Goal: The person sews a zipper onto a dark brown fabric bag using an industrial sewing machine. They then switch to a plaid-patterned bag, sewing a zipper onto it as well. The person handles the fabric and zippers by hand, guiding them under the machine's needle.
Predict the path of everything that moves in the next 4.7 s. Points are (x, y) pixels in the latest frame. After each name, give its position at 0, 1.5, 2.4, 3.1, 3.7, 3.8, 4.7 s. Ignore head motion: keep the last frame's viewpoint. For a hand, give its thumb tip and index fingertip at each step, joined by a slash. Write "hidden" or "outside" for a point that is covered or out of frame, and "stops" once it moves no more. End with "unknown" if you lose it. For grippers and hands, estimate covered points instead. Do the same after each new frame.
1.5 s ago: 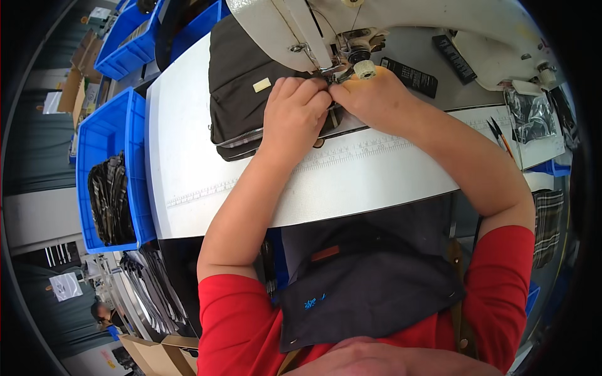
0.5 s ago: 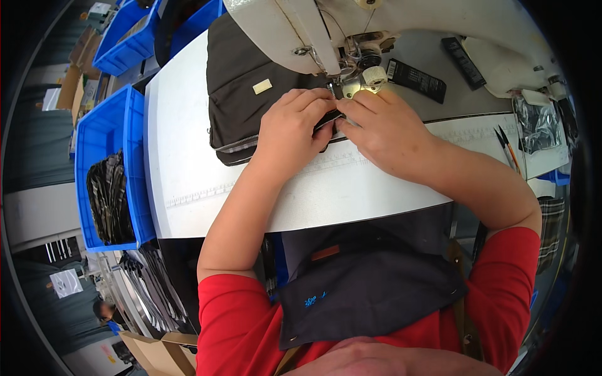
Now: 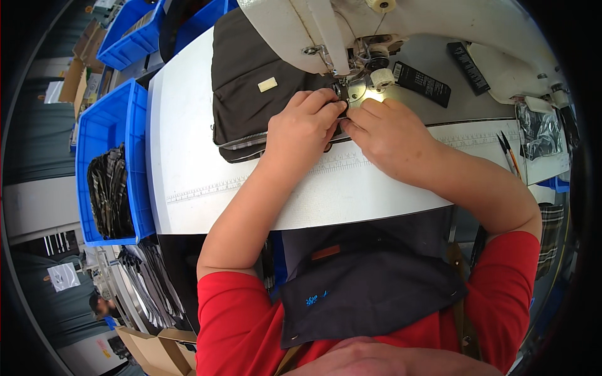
dark brown zippered fabric bag panel: (262, 85) (262, 86) (259, 80) (259, 83) (258, 81) (258, 82) (243, 99)
left hand: (331, 121)/(341, 107) (331, 120)/(344, 101) (325, 118)/(337, 106) (320, 125)/(339, 108) (317, 124)/(340, 108) (316, 125)/(340, 108) (320, 111)/(340, 91)
right hand: (363, 140)/(356, 129) (367, 138)/(361, 129) (349, 146)/(345, 123) (362, 130)/(354, 115) (366, 122)/(353, 103) (368, 122)/(354, 103) (371, 114)/(354, 95)

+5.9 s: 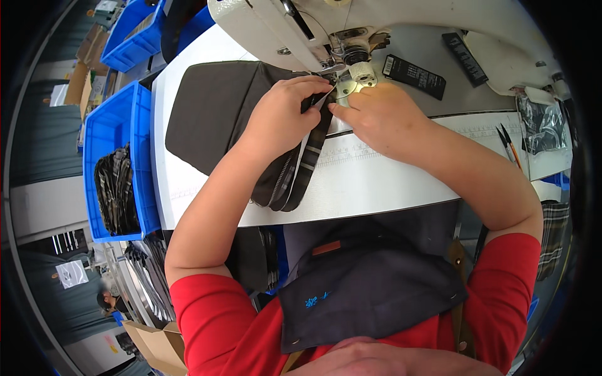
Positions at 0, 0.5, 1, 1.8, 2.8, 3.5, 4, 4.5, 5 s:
dark brown zippered fabric bag panel: (243, 124) (246, 123) (239, 123) (249, 145) (250, 146) (247, 139) (245, 133) (247, 140) (247, 141)
left hand: (318, 105)/(325, 86) (321, 114)/(318, 91) (308, 104)/(314, 92) (319, 121)/(327, 91) (324, 122)/(332, 99) (325, 123)/(336, 97) (320, 122)/(331, 93) (324, 130)/(335, 104) (331, 129)/(336, 103)
right hand: (356, 124)/(336, 109) (363, 123)/(347, 110) (350, 112)/(346, 94) (360, 123)/(345, 108) (358, 111)/(355, 99) (364, 116)/(348, 96) (362, 122)/(346, 104) (359, 131)/(345, 119) (362, 132)/(351, 123)

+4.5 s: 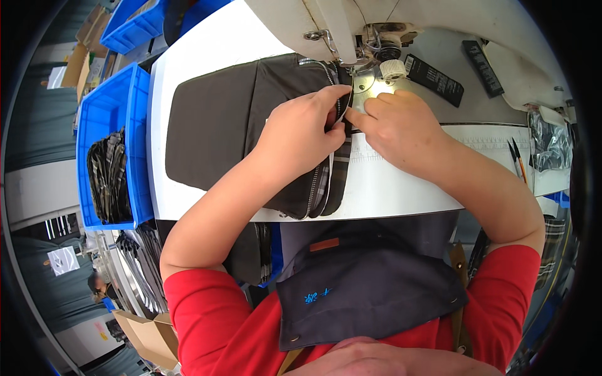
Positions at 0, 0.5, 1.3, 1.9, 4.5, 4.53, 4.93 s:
dark brown zippered fabric bag panel: (252, 130) (252, 131) (259, 128) (262, 131) (261, 87) stops
left hand: (336, 126)/(348, 99) (343, 125)/(351, 98) (356, 134)/(352, 101) (343, 185)/(353, 147) (334, 118)/(344, 110) (334, 118)/(344, 109) (339, 115)/(348, 108)
right hand: (371, 130)/(358, 115) (374, 130)/(364, 120) (376, 138)/(372, 122) (372, 196)/(378, 171) (355, 162)/(351, 125) (355, 162)/(351, 125) (360, 162)/(352, 126)

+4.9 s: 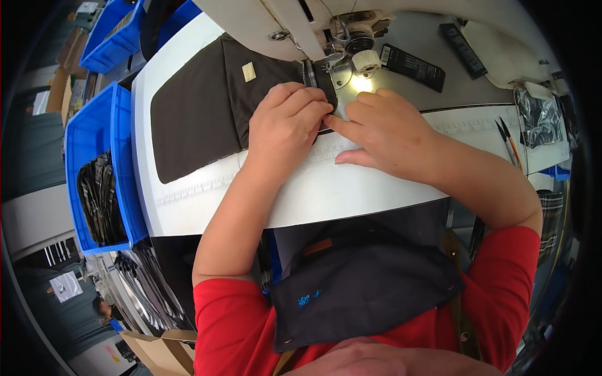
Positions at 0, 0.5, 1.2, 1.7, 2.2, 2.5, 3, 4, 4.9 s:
dark brown zippered fabric bag panel: (235, 99) (234, 98) (226, 97) (225, 125) (227, 132) (234, 143) (262, 157) (264, 162) (270, 157)
left hand: (318, 114)/(326, 106) (316, 120)/(326, 108) (311, 103)/(325, 88) (316, 99)/(327, 78) (320, 95)/(320, 75) (325, 100)/(316, 81) (317, 112)/(319, 93) (317, 103)/(321, 93) (316, 92)/(318, 87)
right hand: (345, 159)/(333, 124) (351, 134)/(355, 121) (357, 116)/(342, 95) (354, 111)/(340, 91) (352, 111)/(342, 93) (348, 113)/(341, 94) (346, 120)/(342, 104) (344, 129)/(340, 118) (348, 134)/(337, 113)

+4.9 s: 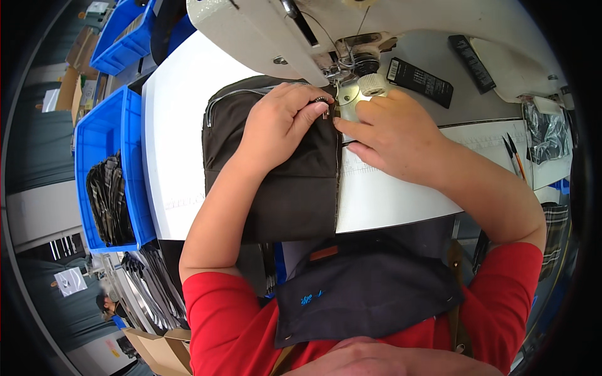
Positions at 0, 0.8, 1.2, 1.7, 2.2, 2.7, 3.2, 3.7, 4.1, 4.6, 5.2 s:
dark brown zippered fabric bag panel: (277, 169) (283, 165) (287, 167) (288, 161) (287, 161) (289, 162) (291, 157) (295, 166) (292, 167) (288, 161) (289, 162)
left hand: (324, 106)/(326, 100) (337, 110)/(336, 95) (326, 96)/(320, 90) (326, 101)/(327, 89) (333, 111)/(335, 95) (333, 110)/(333, 94) (330, 107)/(330, 84) (328, 132)/(333, 123) (327, 127)/(327, 121) (329, 133)/(336, 122) (320, 104)/(329, 96)
right hand: (355, 147)/(345, 127) (360, 153)/(363, 142) (362, 140)/(364, 136) (359, 113)/(356, 109) (367, 117)/(363, 110) (367, 108)/(359, 102) (381, 106)/(371, 96) (385, 109)/(383, 108) (369, 128)/(365, 122) (369, 124)/(369, 121) (370, 111)/(349, 94)

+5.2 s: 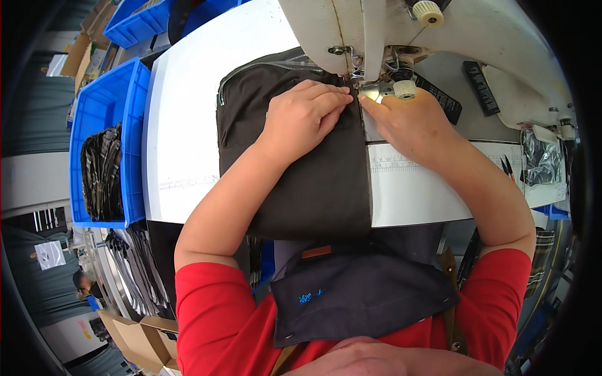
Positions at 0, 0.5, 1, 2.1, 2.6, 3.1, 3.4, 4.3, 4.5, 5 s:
left hand: (339, 104)/(348, 97) (335, 124)/(341, 116) (339, 118)/(337, 112) (341, 109)/(351, 97) (336, 97)/(349, 88) (331, 97)/(343, 88) (333, 96)/(345, 88) (343, 115)/(350, 106) (343, 119)/(349, 109) (346, 109)/(350, 101)
right hand: (383, 118)/(366, 99) (386, 117)/(391, 116) (378, 122)/(380, 119) (381, 126)/(375, 117) (377, 130)/(374, 120) (374, 126)/(364, 112) (375, 124)/(365, 111) (370, 142)/(372, 130) stops

